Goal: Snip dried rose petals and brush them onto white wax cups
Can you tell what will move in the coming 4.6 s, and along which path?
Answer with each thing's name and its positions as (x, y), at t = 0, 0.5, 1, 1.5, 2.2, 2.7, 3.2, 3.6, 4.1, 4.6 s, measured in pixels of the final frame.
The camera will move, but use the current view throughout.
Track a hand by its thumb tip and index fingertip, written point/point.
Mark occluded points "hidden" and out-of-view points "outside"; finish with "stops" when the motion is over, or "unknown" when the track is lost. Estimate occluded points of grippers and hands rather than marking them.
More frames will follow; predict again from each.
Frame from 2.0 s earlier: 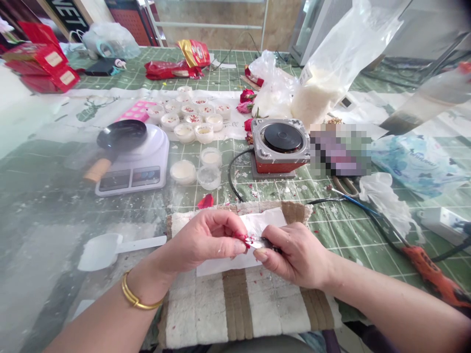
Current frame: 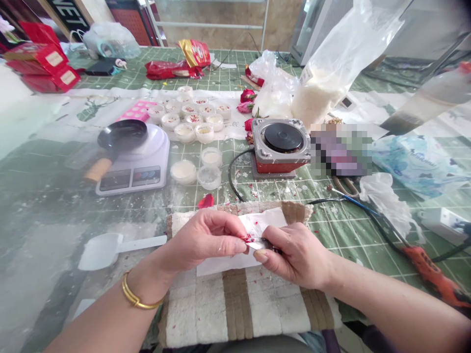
left hand: (246, 250)/(249, 246) (244, 248)/(248, 248) (246, 249)/(248, 249) (244, 247)/(246, 250) (246, 251)/(249, 254) (247, 250)/(250, 255) (248, 251)/(251, 256) stops

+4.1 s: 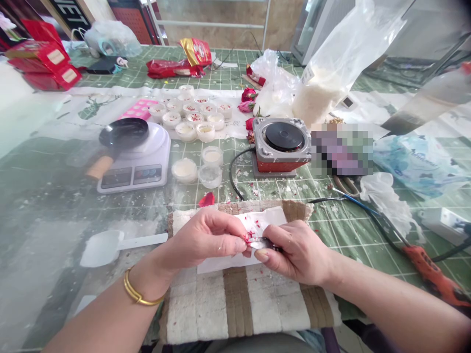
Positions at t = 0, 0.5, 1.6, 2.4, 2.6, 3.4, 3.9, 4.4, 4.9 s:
red-handled thread snips: (266, 244) (267, 244) (266, 230) (292, 215) (289, 214) (272, 196) (209, 113) (204, 137) (212, 142)
white paper tissue: (244, 259) (244, 259) (244, 259) (244, 259) (248, 260) (220, 257) (151, 144) (149, 151) (139, 157)
left hand: (245, 247)/(250, 256) (245, 249)/(250, 256) (243, 227)/(250, 230) (199, 236)/(210, 222) (198, 239)/(203, 234) (189, 232)/(179, 234) (135, 150)/(120, 145) (142, 164)/(143, 157) (125, 176)/(119, 167)
right hand: (258, 253)/(275, 254) (257, 254)/(276, 252) (265, 236)/(275, 236) (294, 219)/(291, 224) (286, 228)/(283, 212) (267, 214)/(272, 221) (196, 125)/(206, 131) (195, 151)/(194, 149) (199, 157)/(203, 157)

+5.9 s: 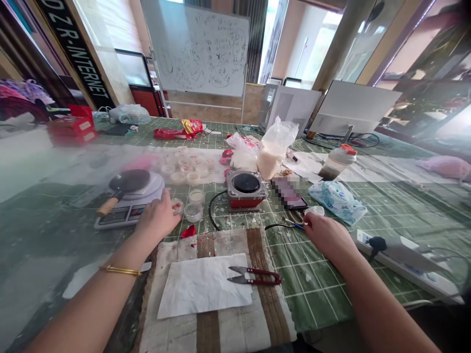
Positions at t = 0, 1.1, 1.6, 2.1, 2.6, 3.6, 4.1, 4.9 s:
clear cup of white wax: (177, 206) (177, 205) (185, 205) (224, 231) (221, 232) (224, 234) stops
blue paintbrush: (300, 226) (304, 230) (299, 202) (275, 204) (252, 222) stops
left hand: (180, 213)/(165, 188) (183, 210)/(170, 191) (195, 213)/(176, 179) (224, 244)/(214, 201) (222, 243)/(206, 204) (225, 246)/(209, 205) stops
right hand: (308, 224)/(305, 226) (303, 226)/(297, 225) (297, 205)/(288, 200) (288, 211)/(280, 206) (260, 239)/(251, 228) (263, 236)/(254, 225) unknown

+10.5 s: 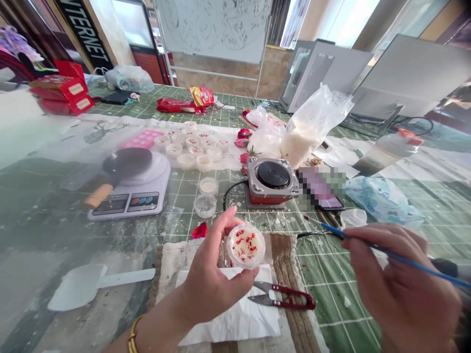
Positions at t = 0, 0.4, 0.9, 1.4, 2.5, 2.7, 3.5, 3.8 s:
red-handled thread snips: (282, 296) (282, 296) (294, 291) (280, 253) (273, 240) (269, 220) (268, 231) (275, 230)
clear cup of white wax: (246, 246) (245, 243) (239, 237) (236, 238) (240, 239) (245, 241) (237, 238) (234, 230)
blue paintbrush: (383, 250) (358, 271) stops
left hand: (250, 265)/(234, 211) (256, 264)/(244, 223) (253, 257)/(239, 219) (250, 248)/(231, 219) (257, 261)/(235, 223) (256, 265)/(243, 221) (257, 259)/(236, 222) (249, 247)/(231, 208)
right hand: (351, 247)/(348, 236) (323, 277)/(314, 261) (304, 293)/(287, 282) (285, 263)/(276, 242) (276, 249)/(269, 231) (273, 226)/(269, 219) (271, 236)/(266, 225) (276, 235)/(269, 222)

